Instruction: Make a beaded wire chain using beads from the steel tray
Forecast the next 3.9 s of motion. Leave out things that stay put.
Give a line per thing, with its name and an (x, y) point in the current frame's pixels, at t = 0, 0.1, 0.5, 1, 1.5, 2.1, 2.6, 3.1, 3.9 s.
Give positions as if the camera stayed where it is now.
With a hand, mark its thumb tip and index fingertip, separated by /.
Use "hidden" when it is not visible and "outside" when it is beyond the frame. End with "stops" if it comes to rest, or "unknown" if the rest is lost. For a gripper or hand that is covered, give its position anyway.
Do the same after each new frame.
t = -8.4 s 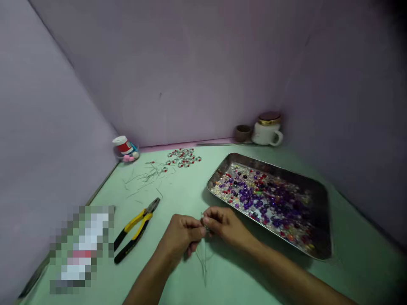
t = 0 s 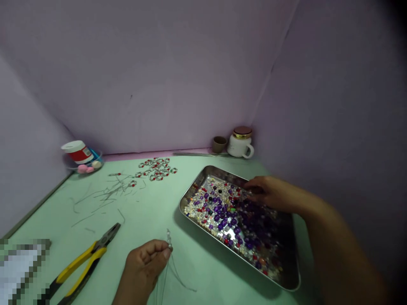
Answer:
twisted beaded wire chain: (170, 245) (171, 244) (170, 244) (170, 243) (170, 243) (161, 240) (134, 240) (135, 244) (132, 247)
red bead: hidden hidden hidden hidden hidden hidden outside outside (172, 299)
left hand: (175, 248)/(171, 253) (175, 247)/(171, 254) (176, 247)/(171, 253) (174, 246)/(170, 252) (176, 246)/(171, 252) (165, 242)/(160, 253) (141, 240)/(137, 249) (141, 244)/(136, 251) (136, 250)/(132, 257)

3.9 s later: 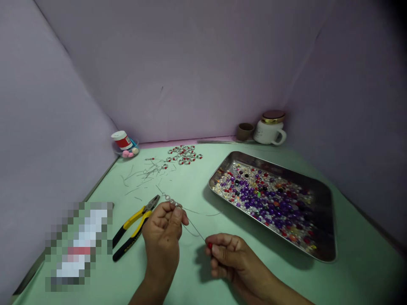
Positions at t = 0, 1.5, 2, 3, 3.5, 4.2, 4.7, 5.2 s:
twisted beaded wire chain: (177, 206) (206, 227) (214, 227) (220, 229) (219, 226) (219, 225) (219, 225) (217, 223)
red bead: (210, 246) (214, 248) (219, 238) (224, 239) (224, 236) (224, 232) (223, 234) (221, 232)
left hand: (180, 207)/(178, 212) (207, 228)/(206, 231) (219, 232)/(216, 238) (228, 243)/(225, 246) (224, 235)/(222, 240) (225, 236)/(221, 242) (226, 238)/(223, 245) (223, 234)/(220, 238)
right hand: (211, 249)/(207, 242) (224, 248)/(213, 237) (224, 239)/(217, 239) (228, 243)/(226, 248) (226, 236)/(224, 240) (225, 238)/(216, 236) (230, 239)/(222, 240) (226, 236)/(222, 241)

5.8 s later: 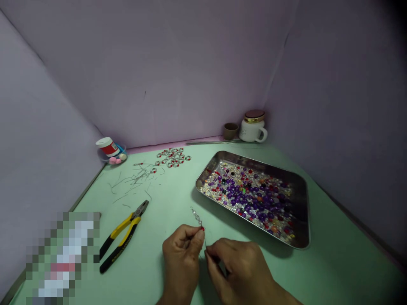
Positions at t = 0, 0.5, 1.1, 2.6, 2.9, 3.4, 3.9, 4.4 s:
twisted beaded wire chain: (200, 223) (199, 222) (211, 227) (208, 225) (206, 226) (206, 227) (204, 230) (207, 226)
red bead: (203, 229) (202, 228) (209, 233) hidden (205, 234) (207, 235) (206, 239) (207, 234)
left hand: (203, 230)/(204, 238) (203, 230)/(201, 239) (215, 238)/(207, 246) (206, 246)/(213, 248) (203, 243)/(208, 252) (209, 243)/(207, 246) (204, 243)/(205, 246) (206, 236)/(205, 241)
right hand: (213, 258)/(210, 265) (206, 274)/(206, 282) (206, 239)/(211, 240) (204, 231)/(209, 234) (204, 242)/(206, 232) (205, 245)/(205, 234) (207, 244)/(201, 243) (208, 239)/(208, 243)

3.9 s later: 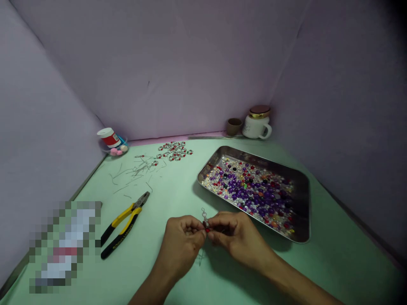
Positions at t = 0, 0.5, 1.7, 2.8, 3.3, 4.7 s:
twisted beaded wire chain: (205, 222) (208, 218) (202, 216) (201, 217) (206, 216) (221, 230)
red bead: (207, 230) (208, 225) (204, 224) (201, 225) (206, 225) (220, 238)
left hand: (205, 234)/(206, 237) (207, 227)/(206, 232) (207, 227)/(203, 234) (201, 230)/(197, 233) (208, 232)/(203, 232) (218, 243)/(221, 256)
right hand: (208, 235)/(201, 234) (208, 230)/(209, 235) (213, 232)/(207, 236) (210, 252)/(214, 267) (211, 242)/(226, 251) (215, 217)/(222, 222)

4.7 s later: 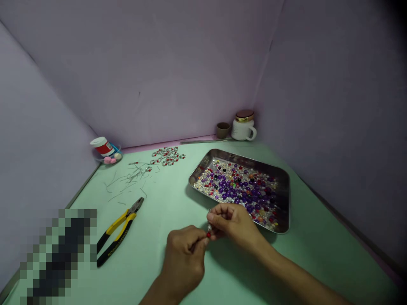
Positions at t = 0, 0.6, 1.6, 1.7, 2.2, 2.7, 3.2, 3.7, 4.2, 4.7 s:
twisted beaded wire chain: (210, 227) (199, 217) (199, 220) (200, 220) (200, 223) (208, 227) (201, 219) (198, 217) stops
red bead: (209, 235) (200, 225) (201, 229) (201, 230) (203, 232) (209, 236) (202, 229) (199, 225) stops
left hand: (208, 240)/(211, 252) (201, 229)/(202, 238) (200, 234)/(199, 243) (200, 235)/(199, 245) (201, 239)/(199, 246) (207, 241)/(203, 253) (201, 233)/(200, 242) (202, 230)/(201, 238) (203, 230)/(202, 237) (196, 233)/(197, 214)
right hand: (203, 215)/(210, 220) (201, 229)/(203, 233) (203, 225)/(200, 228) (203, 225)/(202, 230) (202, 225)/(202, 232) (204, 215)/(205, 219) (201, 225)/(203, 227) (200, 224)/(199, 226) (203, 230)/(200, 235) (201, 232)/(199, 239)

